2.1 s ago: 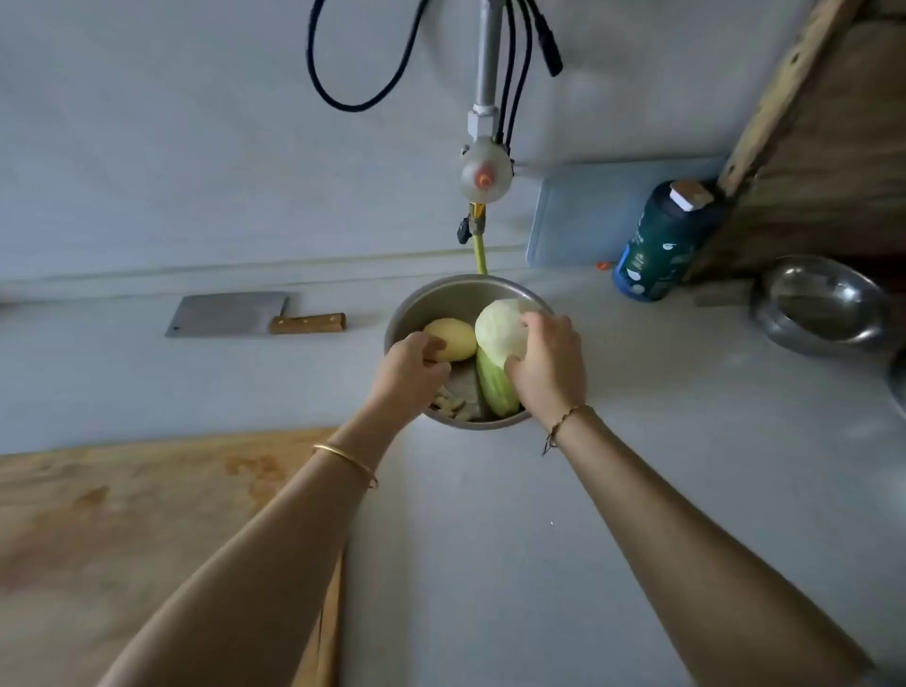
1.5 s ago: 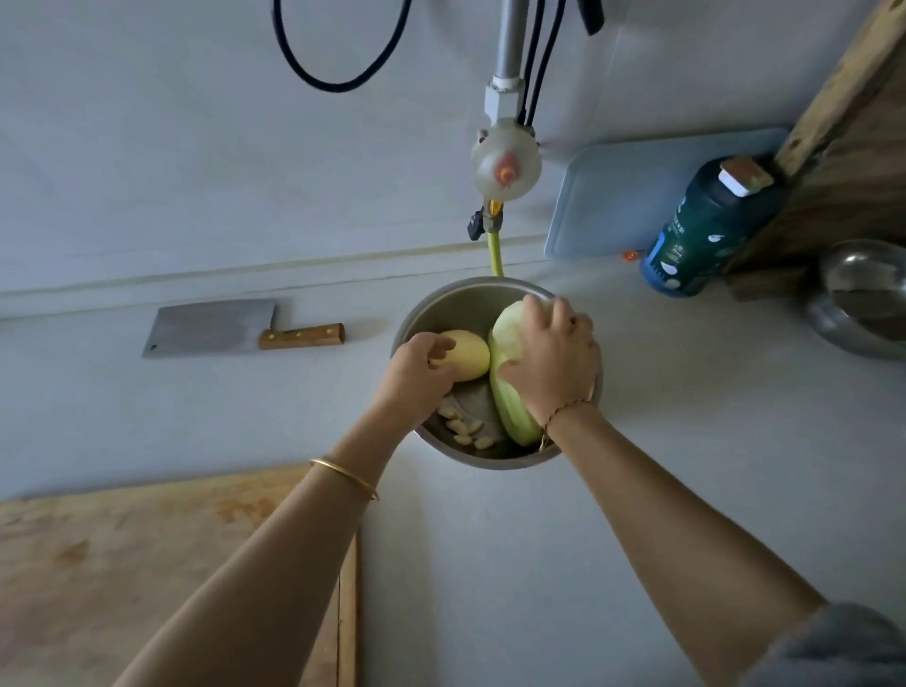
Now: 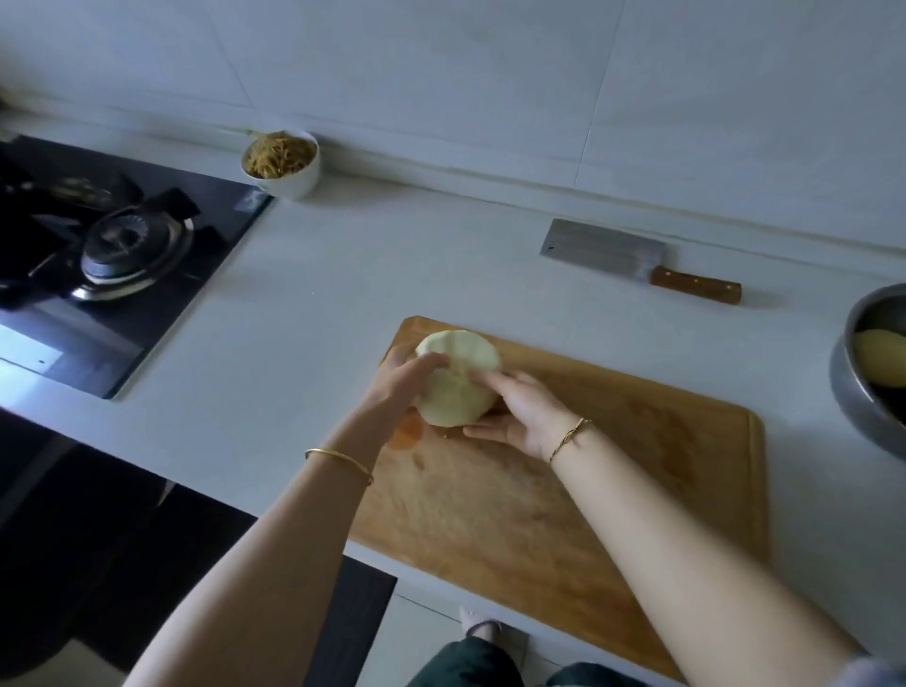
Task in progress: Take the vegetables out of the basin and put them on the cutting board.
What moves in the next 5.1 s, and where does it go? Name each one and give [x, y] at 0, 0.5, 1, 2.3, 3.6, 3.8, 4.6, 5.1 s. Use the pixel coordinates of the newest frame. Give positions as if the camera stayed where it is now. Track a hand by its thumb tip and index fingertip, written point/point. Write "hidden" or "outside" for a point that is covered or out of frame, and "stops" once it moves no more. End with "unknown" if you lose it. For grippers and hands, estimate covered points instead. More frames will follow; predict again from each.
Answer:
peeled yellow potato: [883, 357] [883, 357] [883, 357] [854, 382] [694, 419] [695, 420] [690, 430] [690, 430]
long peeled green cucumber: outside outside outside [905, 419] [751, 463] [750, 465] [767, 497] [767, 497]
bunch of peeled garlic cloves: [857, 430] [857, 430] [857, 430] [857, 430] [857, 430] [857, 430] [857, 430] [830, 455]
left hand: [449, 351]/[436, 349] [452, 338]/[422, 308] [713, 380]/[714, 347] [848, 393]/[889, 346] [730, 446]/[662, 408] [715, 444]/[663, 394] [861, 428]/[844, 362] [865, 457]/[826, 365]
right hand: [464, 374]/[469, 381] [480, 370]/[486, 374] [785, 393]/[785, 382] [882, 425]/outside [707, 469]/[755, 469] [709, 473]/[744, 471] [885, 427]/[844, 400] [839, 435]/[803, 431]

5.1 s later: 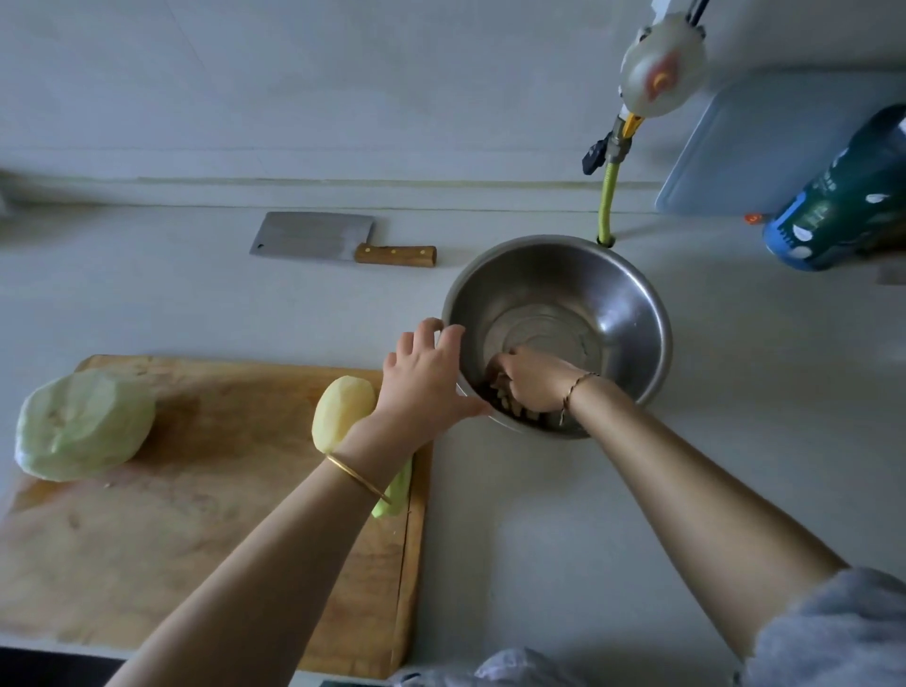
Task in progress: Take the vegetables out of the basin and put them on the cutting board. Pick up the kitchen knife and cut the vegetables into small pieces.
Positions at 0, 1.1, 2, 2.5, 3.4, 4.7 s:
bunch of peeled garlic cloves: [510, 397] [503, 393] hidden hidden [316, 485] [334, 483]
cleaver with wooden handle: [340, 241] [340, 241] [340, 241] [340, 241] [340, 241] [257, 241]
left hand: [492, 400]/[459, 318] [494, 399]/[464, 335] [280, 395]/[270, 357] [244, 458]/[259, 424] [289, 476]/[283, 438] [161, 341]/[160, 318]
right hand: [505, 377]/[490, 379] [486, 429]/[488, 394] [324, 456]/[326, 456] [324, 500]/[308, 511] [329, 490]/[322, 483] [287, 290]/[300, 280]

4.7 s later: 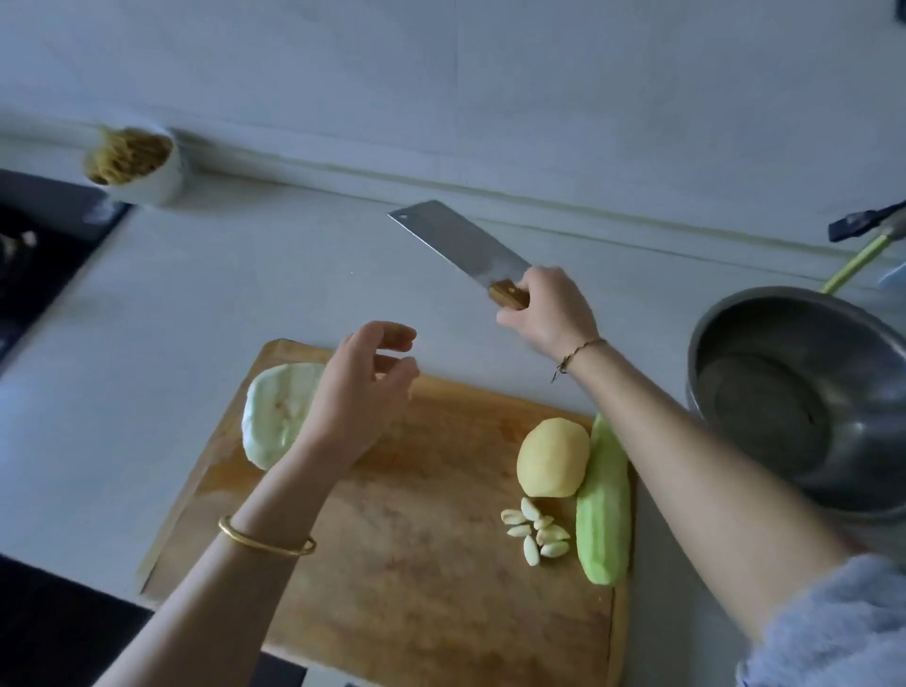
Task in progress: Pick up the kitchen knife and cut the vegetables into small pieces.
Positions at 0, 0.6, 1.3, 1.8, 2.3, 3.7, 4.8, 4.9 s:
round pale green peeled vegetable: [286, 412] [286, 412] [299, 418] [304, 424] [305, 420] [318, 418] [290, 409] [284, 408]
cleaver with wooden handle: [476, 256] [345, 364] [320, 398] [315, 399] [309, 405] [297, 426] [346, 459] [334, 442]
left hand: [407, 355]/[412, 331] [228, 401]/[218, 372] [291, 423]/[281, 368] [302, 411]/[277, 394] [304, 403]/[286, 384] [310, 397]/[293, 378] [284, 397]/[275, 378] [278, 394]/[271, 377]
right hand: [503, 314]/[531, 309] [335, 450]/[341, 458] [296, 469]/[321, 494] [299, 469]/[314, 480] [288, 463]/[306, 471] [280, 485]/[290, 495] [336, 500]/[339, 524] [324, 489]/[326, 514]

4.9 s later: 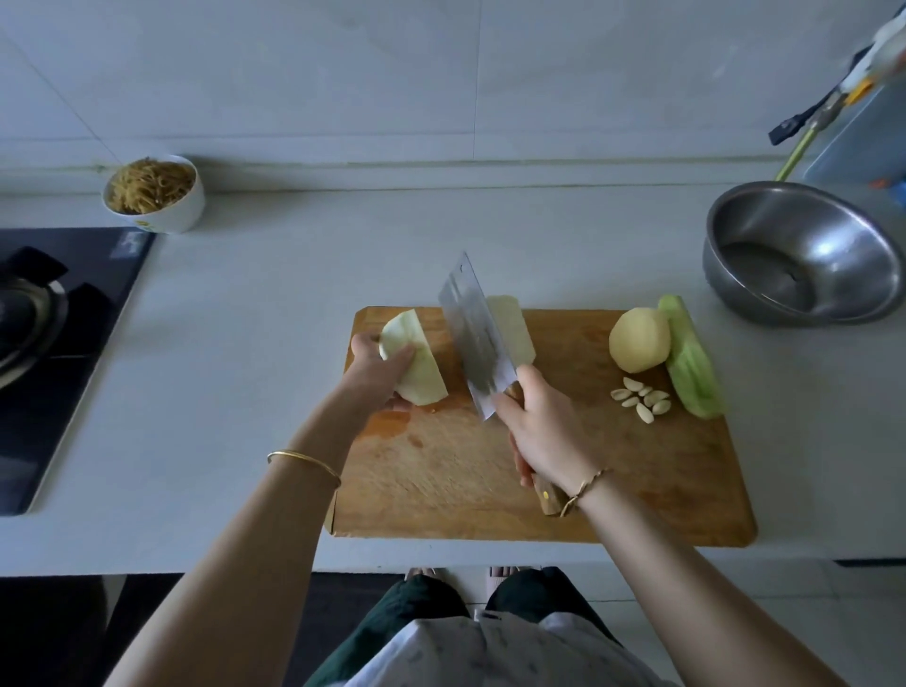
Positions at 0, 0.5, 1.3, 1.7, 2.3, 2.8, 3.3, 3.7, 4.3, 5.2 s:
cleaver with wooden handle: [487, 357] [457, 311] [420, 309] [439, 314] [433, 315] [441, 329] [438, 341] [439, 348] [467, 367] [445, 330]
left hand: [410, 342]/[387, 338] [433, 339]/[399, 323] [429, 343]/[398, 325] [429, 335]/[399, 324] [418, 334]/[395, 322] [417, 334]/[400, 323] [421, 331]/[404, 323] [417, 336]/[403, 322] [411, 339]/[395, 323] [412, 340]/[389, 332]
right hand: [497, 392]/[510, 405] [468, 358]/[479, 359] [444, 380]/[448, 366] [454, 368]/[466, 366] [453, 354]/[460, 357] [460, 365]/[467, 367] [457, 381]/[462, 385] [451, 400]/[462, 398] [484, 401]/[495, 407] [463, 371]/[468, 366]

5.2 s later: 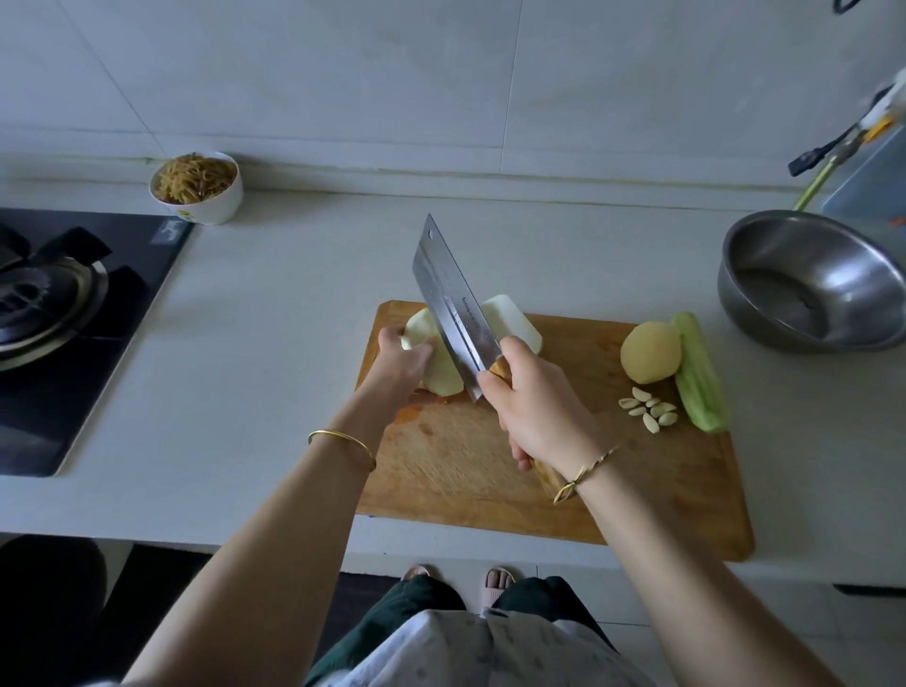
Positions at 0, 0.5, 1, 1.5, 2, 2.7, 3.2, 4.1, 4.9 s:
cleaver with wooden handle: [467, 326] [455, 321] [456, 324] [455, 331] [449, 340] [489, 351] [460, 318] [448, 318] [448, 325]
right hand: [482, 366]/[486, 362] [471, 358]/[484, 371] [470, 362]/[479, 371] [469, 369]/[478, 379] [467, 386]/[467, 387] [503, 382]/[516, 391] [475, 360]/[486, 371] [465, 359]/[478, 371] [462, 363]/[472, 373]

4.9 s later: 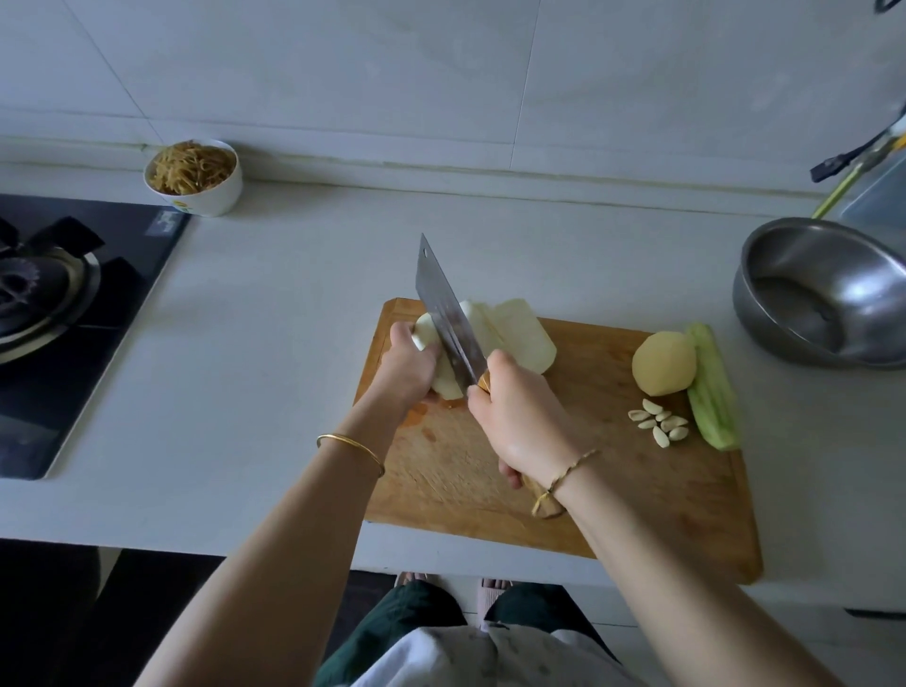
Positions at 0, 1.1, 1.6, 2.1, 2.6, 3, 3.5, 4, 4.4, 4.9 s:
cleaver with wooden handle: [459, 336] [468, 363] [480, 333] [461, 346] [456, 338] [455, 330] [451, 333] [453, 332] [452, 333] [442, 337]
right hand: [472, 377]/[482, 388] [473, 397]/[478, 405] [497, 380]/[513, 398] [479, 397]/[499, 412] [476, 386]/[493, 404] [473, 377]/[487, 391] [466, 381]/[479, 395] [469, 377]/[484, 393] [467, 380]/[481, 395] [457, 385]/[467, 396]

